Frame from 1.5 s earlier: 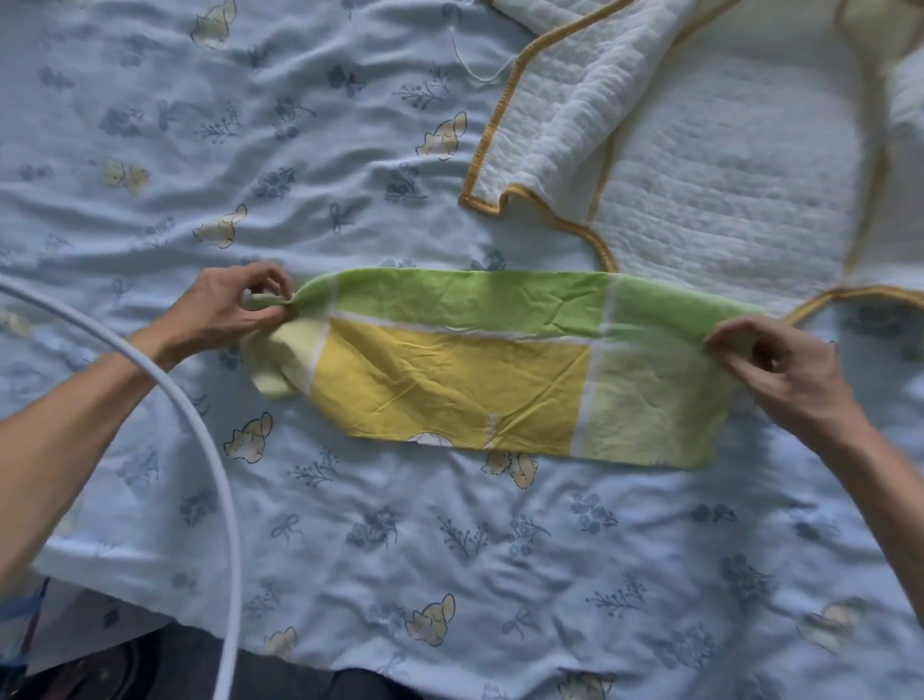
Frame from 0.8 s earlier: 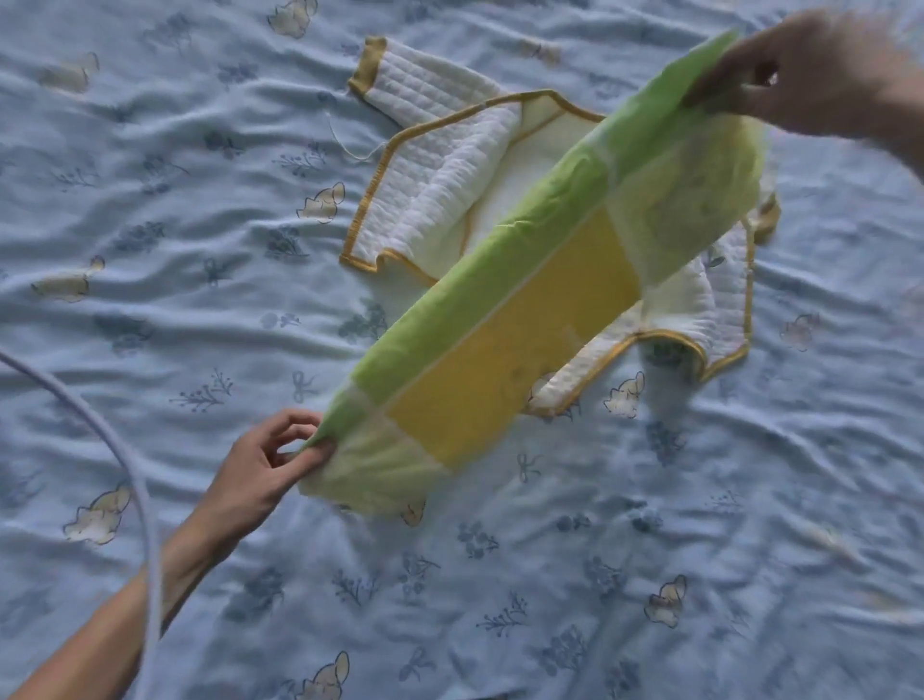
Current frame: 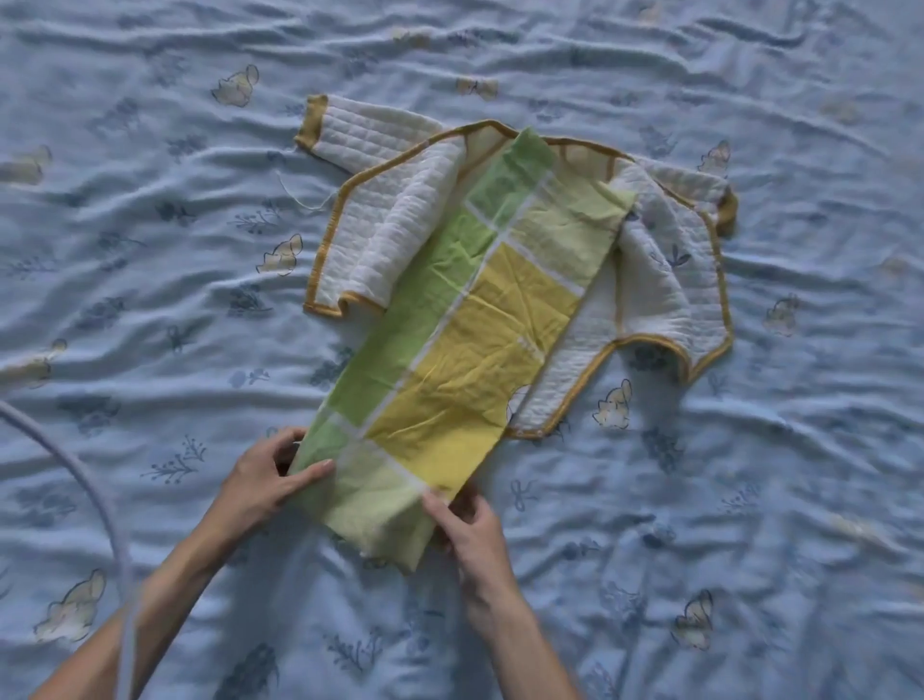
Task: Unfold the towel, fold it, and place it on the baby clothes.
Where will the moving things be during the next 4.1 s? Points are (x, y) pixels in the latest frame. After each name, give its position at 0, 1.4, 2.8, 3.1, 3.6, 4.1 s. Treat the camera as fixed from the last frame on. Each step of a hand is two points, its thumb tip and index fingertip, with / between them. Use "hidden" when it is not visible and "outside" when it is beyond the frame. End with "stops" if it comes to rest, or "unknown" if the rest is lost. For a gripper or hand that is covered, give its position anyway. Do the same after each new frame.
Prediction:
green and yellow checked towel: (462, 346) (484, 396) (513, 496) (505, 518) (502, 528) (502, 510)
left hand: (333, 466)/(332, 440) (343, 507)/(369, 478) outside/(430, 636) outside/(415, 648) outside/(415, 686) (371, 593)/(365, 495)
right hand: (416, 500)/(425, 493) (442, 537)/(431, 493) outside/(540, 678) outside outside (615, 624)/(631, 545)

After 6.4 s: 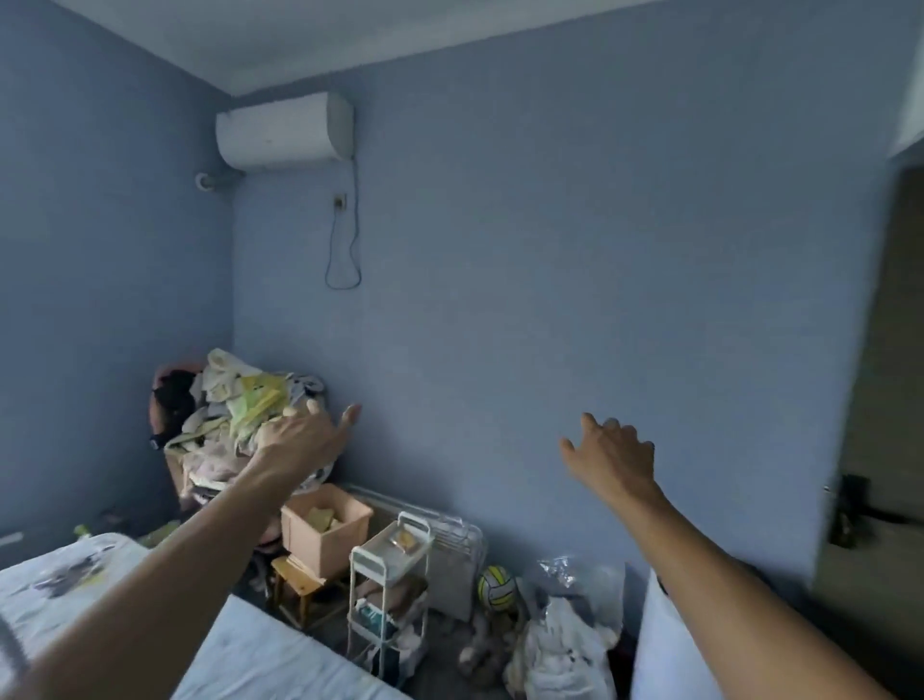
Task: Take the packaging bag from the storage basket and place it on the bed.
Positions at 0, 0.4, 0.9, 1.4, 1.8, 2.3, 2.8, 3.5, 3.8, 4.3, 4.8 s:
small wipes packet with yellow label: (406, 540) (406, 540) (406, 540) (406, 540) (406, 540) (406, 540) (401, 535) (395, 533) (391, 518) stops
left hand: (347, 407)/(315, 405) (515, 395)/(473, 404) (537, 371)/(512, 378) (503, 378)/(492, 385) (446, 408)/(440, 415) (401, 482)/(394, 482) (404, 538)/(394, 538) (393, 535)/(386, 529) (393, 519)/(382, 515) stops
right hand: (566, 434)/(587, 419) (705, 423)/(720, 418) (647, 381)/(657, 381) (581, 379)/(584, 380) (508, 395)/(508, 399) (435, 463)/(432, 462) (409, 534)/(407, 529) (403, 532)/(396, 522) (396, 519)/(394, 511) (401, 526)/(399, 518) (407, 520)/(397, 511)

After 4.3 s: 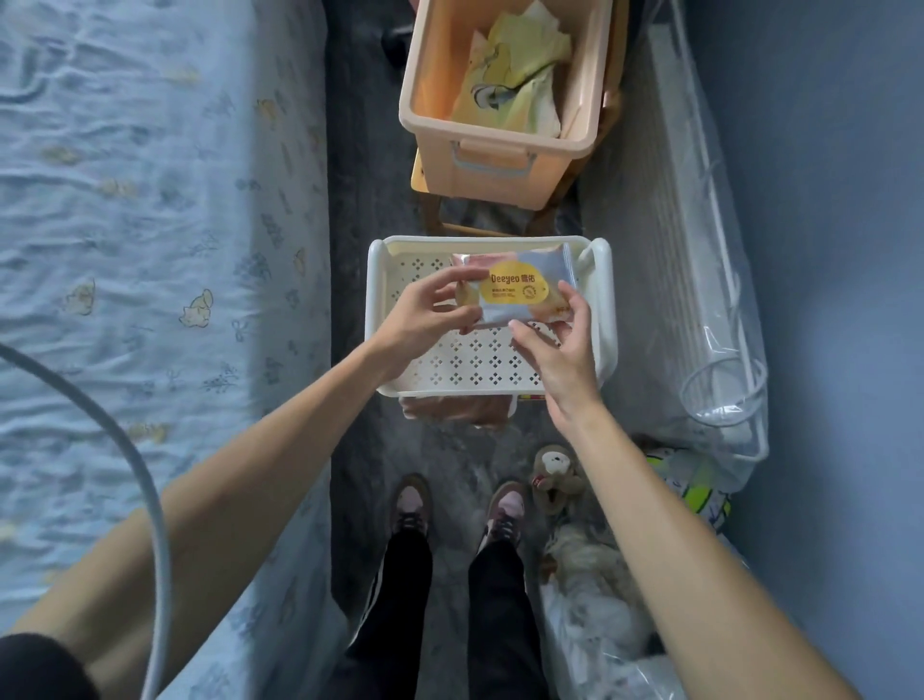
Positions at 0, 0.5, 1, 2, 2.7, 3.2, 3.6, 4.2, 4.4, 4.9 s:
small wipes packet with yellow label: (515, 286) (512, 292) (512, 287) (187, 367) hidden hidden hidden outside outside outside
left hand: (481, 312)/(490, 278) (467, 304)/(483, 271) (495, 295)/(481, 275) (177, 386)/(177, 392) unknown
right hand: (510, 324)/(555, 283) (531, 334)/(539, 278) (524, 322)/(537, 273) (224, 461)/(212, 316) unknown

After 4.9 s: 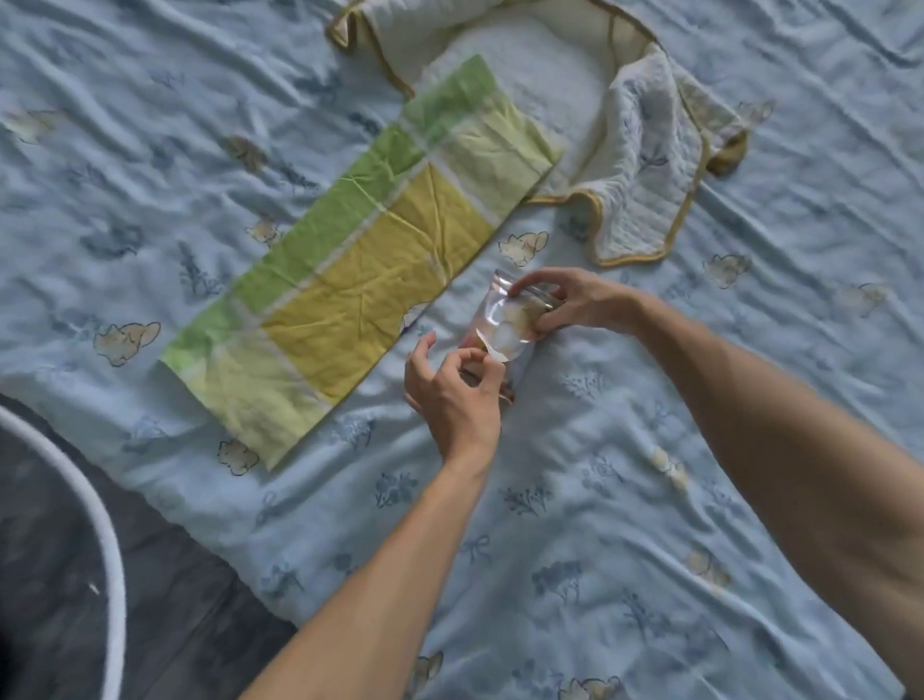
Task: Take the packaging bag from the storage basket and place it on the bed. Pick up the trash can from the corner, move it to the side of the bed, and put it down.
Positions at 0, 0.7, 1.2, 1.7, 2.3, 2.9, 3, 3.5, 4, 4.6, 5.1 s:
small wipes packet with yellow label: (504, 331) (503, 331) (523, 338) stops
left hand: (491, 356)/(486, 360) (497, 366)/(492, 371) (548, 313)/(480, 263) unknown
right hand: (541, 330)/(514, 300) (539, 335)/(524, 304) (653, 271)/(658, 221) unknown

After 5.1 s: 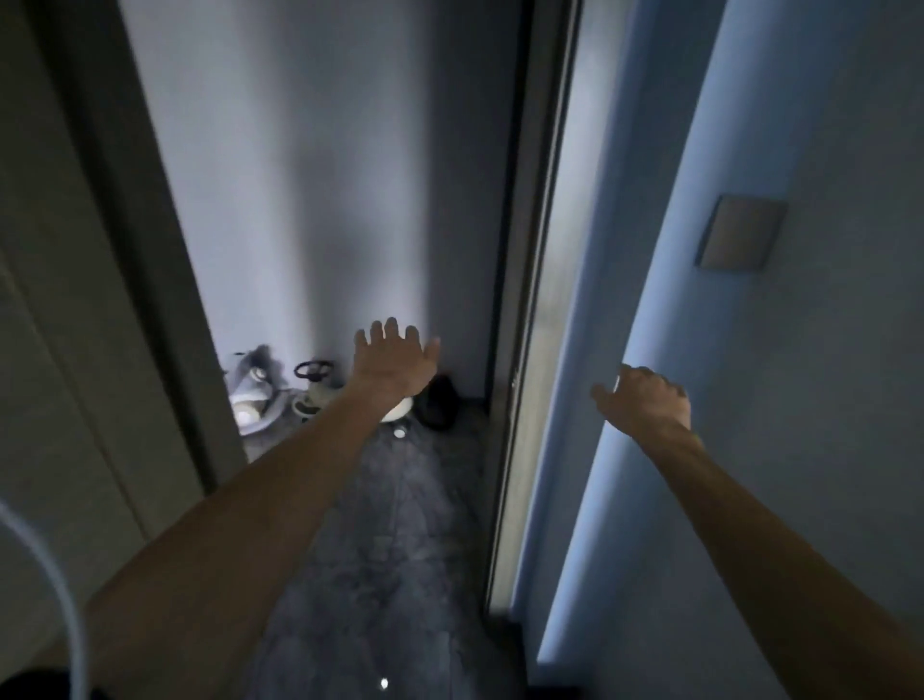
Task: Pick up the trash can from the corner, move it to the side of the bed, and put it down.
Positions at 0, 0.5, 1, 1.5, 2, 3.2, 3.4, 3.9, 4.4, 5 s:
left hand: (432, 339)/(409, 329) (577, 527)/(569, 520) outside/(554, 678) outside outside outside/(606, 676) outside/(643, 655) outside unknown
right hand: (598, 383)/(619, 379) (648, 624)/(671, 625) outside outside outside outside outside unknown

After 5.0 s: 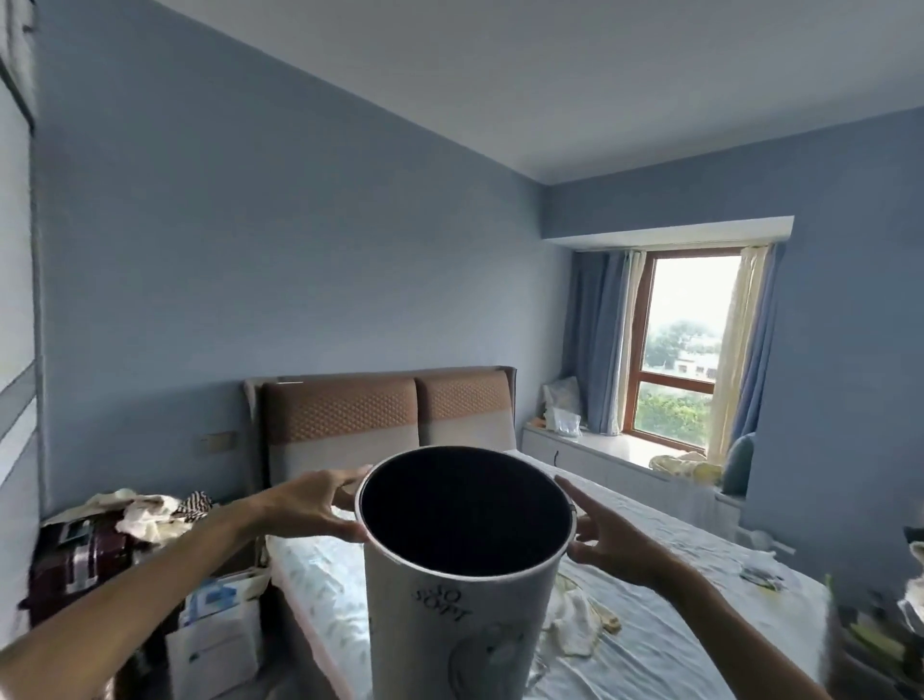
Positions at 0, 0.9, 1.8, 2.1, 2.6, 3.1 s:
white trash can with black interior: (462, 577) (331, 426) (238, 466) (238, 555) (237, 646) (237, 664)
left hand: (377, 538)/(397, 472) (290, 415)/(278, 387) (213, 485)/(195, 462) (214, 581)/(187, 569) (213, 686)/(189, 660) outside/(193, 672)
right hand: (552, 548)/(553, 471) (372, 411)/(361, 379) (273, 473)/(268, 449) (272, 552)/(264, 534) (271, 650)/(265, 616) (272, 671)/(268, 637)

